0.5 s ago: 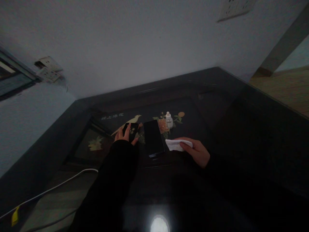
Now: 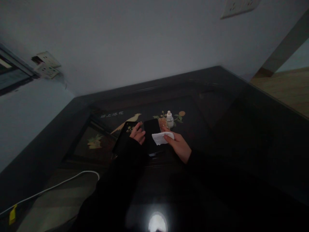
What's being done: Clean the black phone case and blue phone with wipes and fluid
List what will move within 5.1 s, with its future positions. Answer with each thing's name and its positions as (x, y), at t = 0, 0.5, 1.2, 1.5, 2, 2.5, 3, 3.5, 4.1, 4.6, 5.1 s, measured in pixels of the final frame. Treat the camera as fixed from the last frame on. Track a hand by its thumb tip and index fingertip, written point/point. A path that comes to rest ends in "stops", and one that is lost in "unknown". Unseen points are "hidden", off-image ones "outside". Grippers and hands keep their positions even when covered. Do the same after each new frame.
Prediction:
blue phone: (154, 136) (150, 137) (155, 162) (156, 165) (156, 169) (158, 165) (157, 163) (158, 159) stops
white folded wipe: (162, 138) (161, 137) (151, 136) (151, 140) (148, 146) (153, 136) (152, 145) (146, 173) (145, 171) (150, 149) (147, 173)
left hand: (144, 130)/(139, 123) (148, 132)/(142, 123) (140, 147)/(149, 141) unknown
right hand: (164, 135)/(159, 130) (161, 134)/(156, 132) (157, 137)/(144, 132) (154, 146)/(144, 139) (153, 149)/(144, 143) (155, 144)/(146, 138) (153, 156)/(145, 147) (149, 178)/(141, 173) (146, 177)/(139, 173) (152, 162)/(145, 153) (150, 178)/(141, 174)

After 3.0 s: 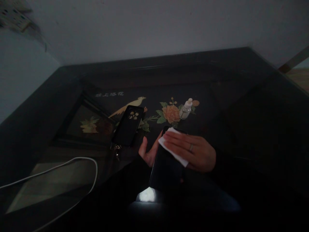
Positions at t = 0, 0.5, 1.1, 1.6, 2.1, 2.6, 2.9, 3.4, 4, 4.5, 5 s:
blue phone: (167, 161) (170, 156) (170, 155) (168, 158) (168, 157) (169, 156) (168, 160) (169, 161) (170, 161) (170, 162) (167, 162)
white folded wipe: (173, 146) (165, 184) (162, 181) (170, 151) (165, 184) (166, 201) (176, 138) (176, 137) (166, 161) (176, 133) (177, 148)
right hand: (175, 162)/(163, 148) (170, 193)/(157, 183) (165, 190)/(154, 182) (175, 171)/(161, 155) (171, 192)/(157, 184) (170, 201)/(158, 195) (179, 153)/(169, 137) (177, 152)/(169, 136) (174, 168)/(160, 157) (178, 148)/(168, 133) (182, 157)/(169, 146)

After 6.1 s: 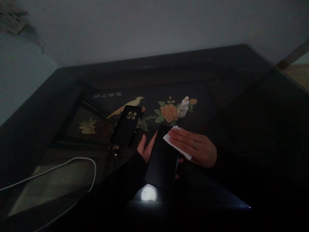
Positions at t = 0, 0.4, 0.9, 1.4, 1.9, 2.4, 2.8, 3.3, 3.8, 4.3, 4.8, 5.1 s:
white folded wipe: (177, 142) (182, 145) (180, 151) (185, 144) (179, 169) (174, 190) (172, 196) (172, 195) (171, 168) (182, 139) (183, 132) (175, 145)
right hand: (180, 155)/(169, 141) (185, 154)/(175, 141) (188, 160)/(172, 148) (190, 156)/(178, 145) (185, 174)/(171, 166) (179, 190)/(166, 185) (176, 196)/(164, 191) (175, 198)/(162, 193) (177, 173)/(162, 167) (185, 153)/(173, 141) (184, 143)/(175, 132) (179, 155)/(169, 146)

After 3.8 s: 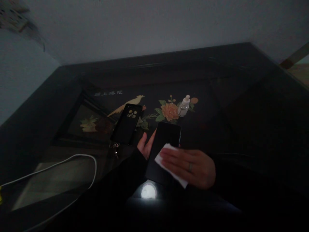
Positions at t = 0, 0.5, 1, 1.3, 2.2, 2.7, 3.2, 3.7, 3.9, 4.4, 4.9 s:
blue phone: (164, 152) (163, 151) (164, 152) (164, 152) (164, 153) (165, 155) (167, 157) (168, 158) (169, 158) hidden hidden
white folded wipe: (170, 165) (182, 137) (183, 130) (176, 143) (180, 132) (171, 149) (169, 158) (176, 133) (167, 157) (167, 157) (175, 132)
left hand: (145, 132)/(161, 128) (147, 132)/(162, 128) (148, 133)/(163, 130) (147, 132)/(161, 129) (148, 133)/(162, 129) (148, 134)/(163, 130) (151, 136)/(166, 133) stops
right hand: (177, 170)/(162, 164) (185, 150)/(173, 138) (184, 141)/(175, 130) (179, 153)/(169, 144) (180, 143)/(171, 132) (178, 157)/(166, 147) (176, 169)/(162, 155) (177, 150)/(167, 136) (175, 165)/(162, 151) (172, 169)/(159, 155) (177, 148)/(166, 134)

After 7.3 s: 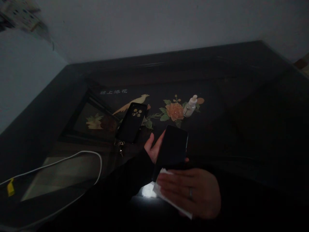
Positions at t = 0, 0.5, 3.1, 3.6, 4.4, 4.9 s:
blue phone: (171, 154) (170, 156) hidden hidden hidden (162, 156)
white folded wipe: (171, 193) (178, 156) (182, 137) (172, 148) (178, 152) (177, 154)
right hand: (177, 197)/(163, 185) (181, 173)/(169, 159) (187, 149)/(174, 138) (179, 155)/(167, 146) (183, 163)/(172, 151) (182, 164)/(171, 154)

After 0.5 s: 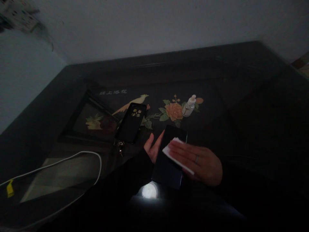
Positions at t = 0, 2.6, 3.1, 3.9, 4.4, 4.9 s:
blue phone: (170, 156) hidden hidden hidden (161, 156) (161, 154)
white folded wipe: (177, 155) (181, 137) (172, 148) (177, 152) (176, 153) (174, 159)
right hand: (180, 172)/(168, 158) (186, 148)/(174, 138) (179, 155)/(167, 145) (183, 162)/(171, 151) (181, 163)/(171, 154) (180, 165)/(167, 160)

